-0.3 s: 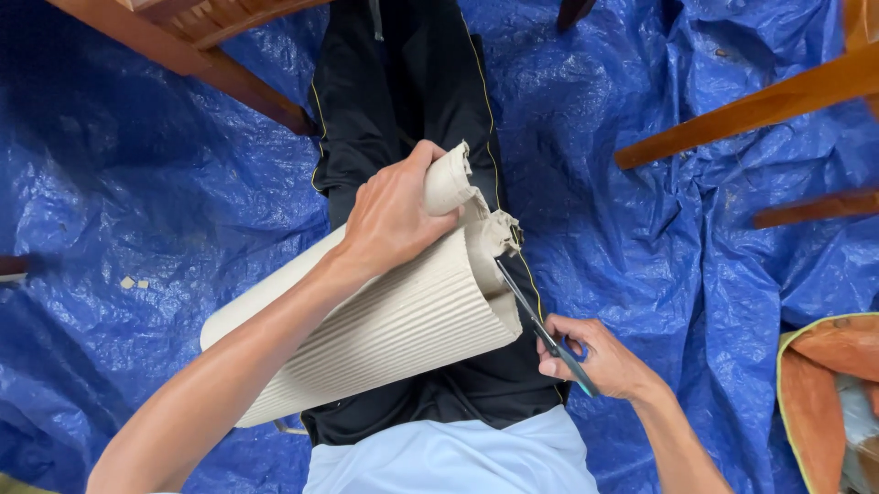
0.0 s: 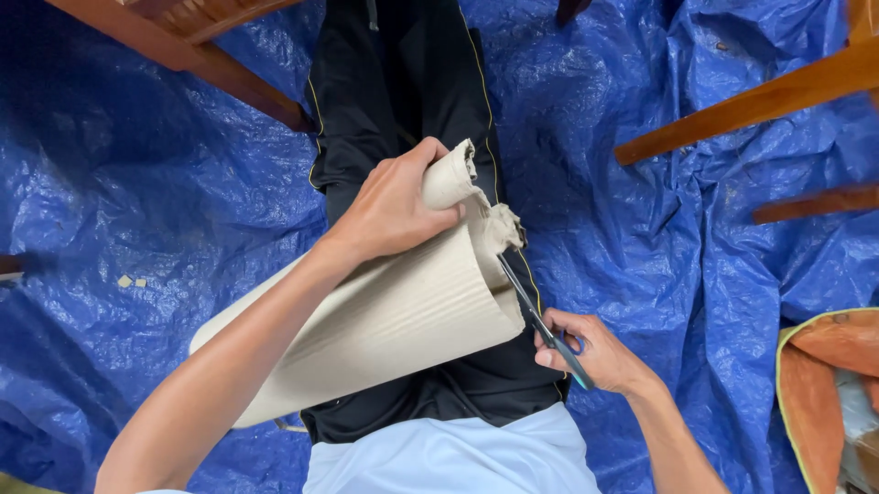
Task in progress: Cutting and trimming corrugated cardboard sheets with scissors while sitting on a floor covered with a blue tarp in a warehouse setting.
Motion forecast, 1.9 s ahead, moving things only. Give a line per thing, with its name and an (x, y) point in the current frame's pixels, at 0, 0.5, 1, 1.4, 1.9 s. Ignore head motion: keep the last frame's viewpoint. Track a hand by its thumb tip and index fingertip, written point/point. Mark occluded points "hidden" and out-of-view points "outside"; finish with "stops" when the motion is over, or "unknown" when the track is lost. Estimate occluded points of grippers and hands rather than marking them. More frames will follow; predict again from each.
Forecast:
beige corrugated cardboard sheet: (378, 310) (386, 317) (371, 312) (367, 306) (356, 261)
scissors with black and teal handles: (538, 324) (544, 323) (545, 327) (605, 285) (548, 261)
left hand: (459, 210)/(447, 166) (465, 224)/(455, 186) (466, 228)/(453, 161) (458, 222)/(446, 146) (488, 233)/(495, 196)
right hand: (537, 361)/(546, 349) (533, 354)/(544, 337) (542, 364)/(547, 353) (561, 335)/(560, 315) (512, 288)/(521, 282)

